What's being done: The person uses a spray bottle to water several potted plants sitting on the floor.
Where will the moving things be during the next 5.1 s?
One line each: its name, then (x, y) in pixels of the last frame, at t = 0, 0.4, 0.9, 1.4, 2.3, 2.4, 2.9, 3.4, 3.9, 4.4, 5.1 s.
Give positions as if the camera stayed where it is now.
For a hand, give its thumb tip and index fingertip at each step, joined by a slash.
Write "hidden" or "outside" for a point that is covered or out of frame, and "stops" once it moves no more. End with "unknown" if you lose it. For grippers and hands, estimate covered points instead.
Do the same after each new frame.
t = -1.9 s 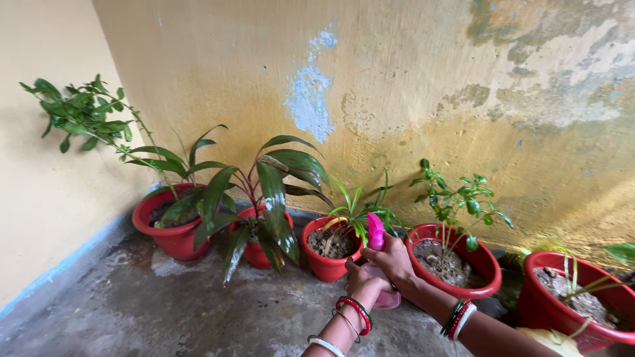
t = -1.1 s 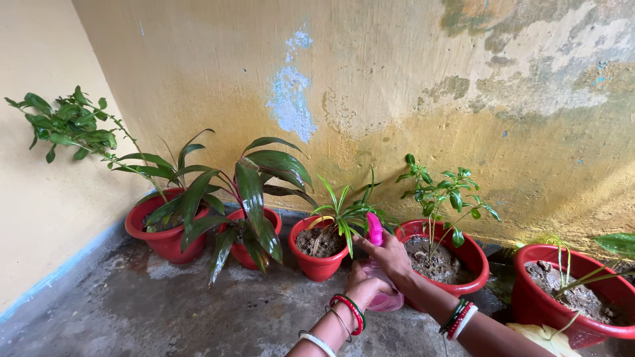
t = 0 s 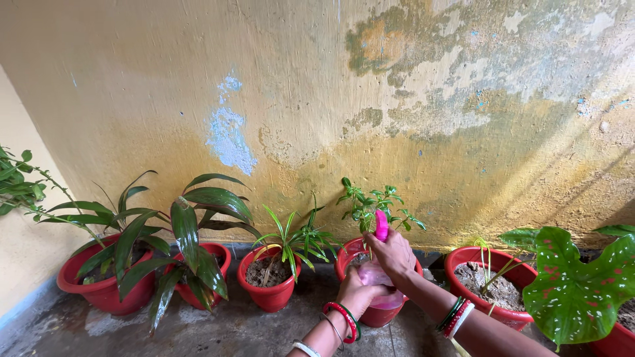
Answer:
pink spray bottle: (380, 265) (378, 262) (382, 263) (389, 265) (448, 287) (460, 292) (481, 297) (482, 303) (527, 347) (546, 356) (619, 339)
left hand: (391, 289)/(364, 266) (388, 288)/(364, 260) (392, 284)/(371, 263) (399, 287)/(375, 269) (447, 304)/(445, 280) (454, 299)/(454, 285) (479, 318)/(477, 295) (493, 326)/(477, 292) outside/(496, 321) outside/(520, 332) outside/(598, 321)
right hand: (366, 235)/(380, 242) (370, 235)/(379, 243) (370, 232)/(381, 239) (376, 236)/(386, 244) (433, 250)/(448, 263) (444, 256)/(462, 259) (467, 265)/(483, 274) (462, 274)/(478, 272) (504, 314)/(515, 306) (529, 320)/(539, 316) (600, 302)/(610, 299)

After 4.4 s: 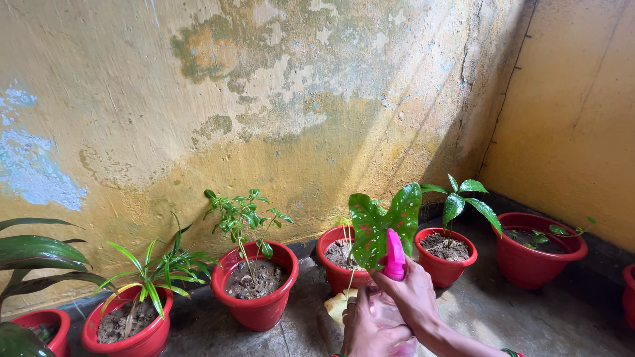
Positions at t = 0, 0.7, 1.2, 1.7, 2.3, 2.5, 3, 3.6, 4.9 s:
pink spray bottle: (392, 297) (433, 263) (446, 240) (461, 248) (470, 254) (469, 254) (473, 257) (512, 259) (556, 274)
left hand: (410, 334)/(376, 286) (447, 283)/(421, 255) (456, 250)/(438, 234) (476, 261)/(443, 239) (483, 268)/(469, 256) (479, 270)/(456, 253) (485, 272)/(459, 250) (517, 276)/(495, 254) (567, 287)/(544, 270)
right hand: (374, 273)/(383, 267) (417, 240)/(425, 236) (435, 219)/(442, 224) (446, 226)/(454, 223) (453, 230)/(460, 230) (453, 229)/(463, 228) (463, 231)/(476, 235) (499, 232)/(511, 225) (546, 252)/(550, 250)

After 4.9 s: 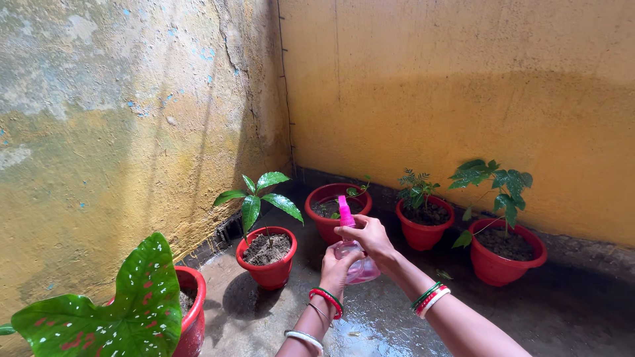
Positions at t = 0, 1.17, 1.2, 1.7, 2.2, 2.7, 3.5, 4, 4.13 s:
pink spray bottle: (352, 245) (396, 233) (397, 232) (429, 227) (444, 236) (440, 233) (488, 239) (506, 240) (509, 239)
left hand: (361, 254)/(347, 241) (402, 244)/(377, 232) (403, 243)/(379, 232) (444, 246)/(414, 226) (457, 254)/(427, 237) (454, 253)/(421, 233) (501, 262)/(465, 235) (523, 266)/(482, 235) (525, 267)/(485, 236)
right hand: (338, 231)/(343, 225) (385, 214)/(395, 206) (386, 215)/(397, 206) (418, 207)/(423, 203) (432, 218)/(442, 206) (431, 210)/(435, 206) (481, 214)/(487, 211) (500, 213)/(503, 213) (504, 212)/(508, 213)

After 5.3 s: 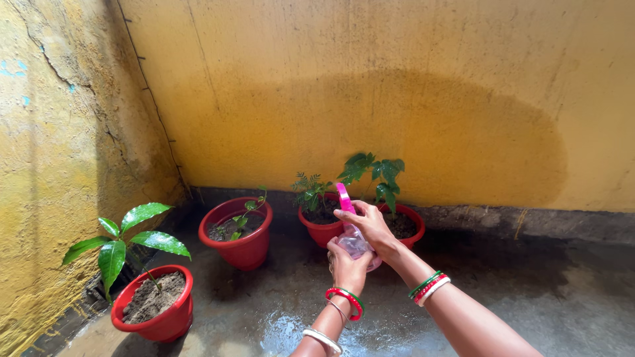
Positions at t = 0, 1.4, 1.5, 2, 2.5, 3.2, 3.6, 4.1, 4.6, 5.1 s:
pink spray bottle: (352, 234) (323, 244) (322, 245) (318, 247) (318, 244) (308, 243) (276, 252) (268, 258) (271, 259) (222, 280)
left hand: (373, 251)/(335, 236) (343, 263)/(306, 248) (343, 262)/(305, 247) (334, 262)/(303, 251) (334, 262)/(303, 247) (324, 261)/(293, 246) (296, 265)/(260, 257) (286, 272)/(253, 263) (291, 276)/(255, 264) (247, 293)/(202, 285)
right hand: (338, 213)/(342, 212) (306, 222)/(314, 219) (306, 222)/(315, 221) (300, 224)/(307, 224) (300, 220)/(308, 218) (289, 221)/(298, 220) (254, 236)/(263, 231) (247, 239)/(255, 235) (251, 240)/(259, 235) (195, 259)/(205, 255)

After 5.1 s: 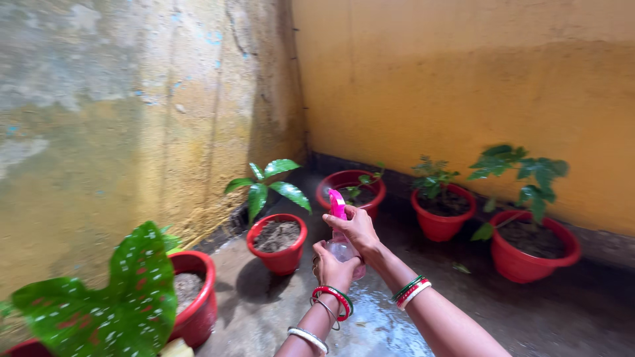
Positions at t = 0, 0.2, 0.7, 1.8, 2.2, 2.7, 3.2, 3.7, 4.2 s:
pink spray bottle: (341, 241) (315, 245) (302, 251) (236, 320) (243, 331) (217, 257) (192, 256) (199, 252) (193, 240)
left hand: (361, 259)/(322, 241) (335, 264)/(295, 249) (331, 270)/(290, 262) (296, 328)/(227, 336) (298, 330)/(229, 338) (254, 272)/(186, 270) (215, 262)/(175, 262) (223, 256)/(180, 259) (210, 254)/(177, 249)
right hand: (325, 217)/(331, 215) (296, 223)/(303, 220) (279, 236)/(285, 226) (185, 340)/(179, 297) (190, 347)/(187, 323) (182, 234)/(193, 231) (166, 242)/(168, 241) (170, 237)/(177, 243) (173, 224)/(183, 225)

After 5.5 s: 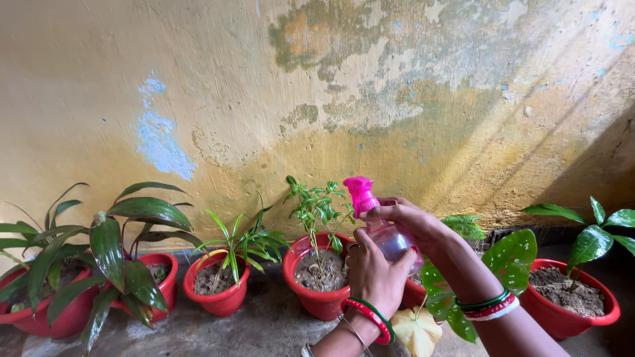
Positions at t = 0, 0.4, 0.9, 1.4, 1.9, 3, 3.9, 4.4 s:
pink spray bottle: (381, 231) (379, 231) (376, 233) (359, 242) (350, 242) (341, 239) (309, 267) (296, 262)
left hand: (413, 251)/(368, 236) (407, 251)/(366, 231) (395, 252)/(357, 229) (376, 260)/(338, 236) (371, 263)/(332, 243) (356, 261)/(326, 235) (338, 279)/(294, 269) (319, 272)/(281, 267)
right hand: (369, 214)/(362, 213) (364, 214)/(361, 210) (362, 214)/(367, 206) (347, 223)/(355, 214) (337, 226)/(345, 213) (327, 223)/(333, 216) (297, 258)/(295, 247) (289, 255)/(289, 245)

